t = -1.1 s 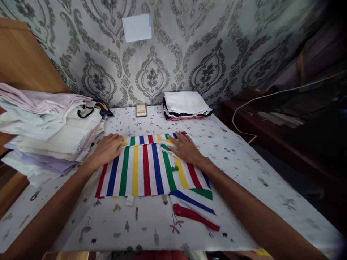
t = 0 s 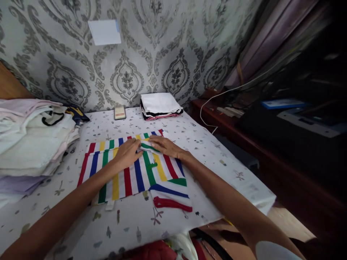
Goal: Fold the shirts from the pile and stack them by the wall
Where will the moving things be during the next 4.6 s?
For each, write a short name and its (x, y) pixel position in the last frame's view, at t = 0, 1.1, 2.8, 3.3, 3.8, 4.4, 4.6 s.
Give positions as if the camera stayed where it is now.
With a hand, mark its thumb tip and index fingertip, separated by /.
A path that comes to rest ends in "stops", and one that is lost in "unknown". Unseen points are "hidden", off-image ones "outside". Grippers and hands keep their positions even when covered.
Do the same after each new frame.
multicolor striped shirt: (133, 170) (134, 168) (130, 156) (129, 157) (131, 156) (129, 159) (127, 159)
left hand: (141, 149)/(140, 148) (138, 148)/(145, 148) (91, 165)/(91, 162) (93, 167)/(91, 165) (109, 162)/(108, 158) (150, 142)/(149, 142) (149, 141)/(148, 144)
right hand: (150, 144)/(146, 140) (153, 153)/(155, 152) (164, 137)/(164, 142) (166, 155)/(163, 142) (173, 152)/(168, 142) (180, 162)/(174, 145) (179, 162)/(173, 147)

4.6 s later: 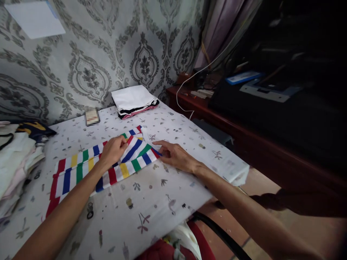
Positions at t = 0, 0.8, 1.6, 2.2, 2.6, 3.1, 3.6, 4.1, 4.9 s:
multicolor striped shirt: (103, 170) (104, 165) (101, 166) (106, 165) (103, 167) (102, 167) (111, 163) (112, 160) (123, 156)
left hand: (126, 143)/(126, 146) (145, 154)/(149, 152) (137, 164)/(137, 153) (90, 192)/(90, 171) (56, 201)/(58, 197) (58, 185)/(63, 171) (64, 160)/(63, 158) (72, 148)/(71, 147) (108, 139)/(108, 141)
right hand: (159, 158)/(151, 144) (165, 143)/(161, 142) (122, 152)/(117, 149) (121, 157)/(117, 148) (118, 167)/(112, 161) (107, 176)/(100, 169) (44, 226)/(39, 221) (69, 196)/(54, 197) (120, 178)/(113, 183)

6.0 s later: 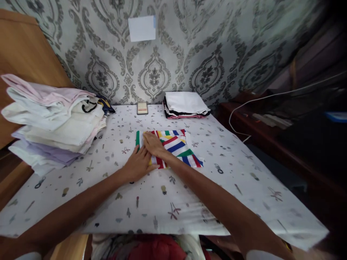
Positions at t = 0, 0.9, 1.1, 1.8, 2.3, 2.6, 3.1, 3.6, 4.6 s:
multicolor striped shirt: (165, 148) (164, 150) (163, 150) (177, 145) (182, 146) (182, 145) (182, 149) (180, 149) (178, 148)
left hand: (159, 167)/(155, 151) (138, 134)/(136, 130) (138, 139)/(136, 138) (181, 131)/(177, 129) (188, 140)/(185, 131) (190, 140)/(186, 131) (194, 147)/(189, 137) (190, 151)/(191, 143) (167, 129)/(164, 131)
right hand: (141, 139)/(138, 137) (145, 141)/(143, 133) (167, 124)/(163, 123) (189, 126)/(171, 125) (200, 131)/(174, 128) (199, 129)/(180, 130) (195, 141)/(194, 133) unknown

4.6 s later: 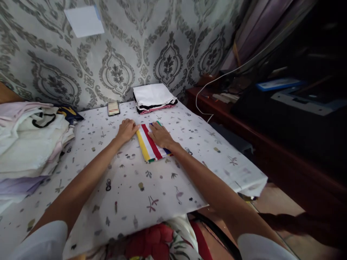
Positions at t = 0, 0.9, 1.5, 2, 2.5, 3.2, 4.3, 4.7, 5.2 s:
multicolor striped shirt: (153, 142) (152, 143) (159, 142) (155, 143) (155, 143) (143, 153) (150, 90) (151, 88) (151, 93)
left hand: (139, 126)/(137, 129) (146, 154)/(146, 158) (154, 130)/(155, 125) (130, 129)/(132, 131) (150, 152)/(148, 138) (134, 156)/(130, 149) (139, 88)/(134, 85) (148, 91)/(147, 83) (144, 119)/(143, 110)
right hand: (149, 133)/(149, 126) (150, 131)/(149, 127) (135, 167)/(134, 151) (156, 136)/(148, 134) (152, 126)/(152, 122) (154, 137)/(156, 135) (163, 86)/(162, 83) (153, 91)/(152, 86) (152, 98)/(153, 93)

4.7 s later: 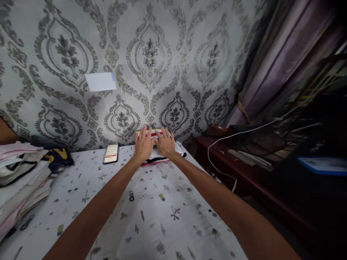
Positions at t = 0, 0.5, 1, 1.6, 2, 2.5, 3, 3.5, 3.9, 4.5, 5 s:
pink printed T-shirt: (14, 150) (14, 150) outside (15, 140) (114, 192) (152, 179) (138, 233) (133, 255) (130, 258) (133, 236) (140, 239)
left hand: (151, 140)/(150, 131) (142, 176)/(142, 161) outside outside outside/(57, 229) outside (39, 194)/(47, 187) (36, 251)/(52, 233) (36, 226)/(42, 227) (67, 175)/(71, 170) (70, 214)/(79, 198)
right hand: (156, 139)/(156, 133) (154, 146)/(156, 140) (135, 204)/(132, 200) (112, 232)/(114, 210) (63, 235)/(77, 220) unknown

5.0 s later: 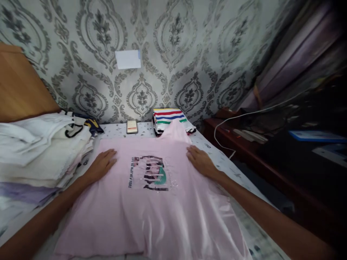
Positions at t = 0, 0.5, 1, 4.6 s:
pink printed T-shirt: (152, 191) (152, 188) (153, 186) (152, 201)
left hand: (115, 159)/(116, 153) (102, 155)/(99, 156) (101, 156)/(100, 157) (146, 175)/(148, 163)
right hand: (186, 155)/(184, 149) (197, 152)/(199, 154) (183, 150)/(183, 148) (165, 182)/(158, 171)

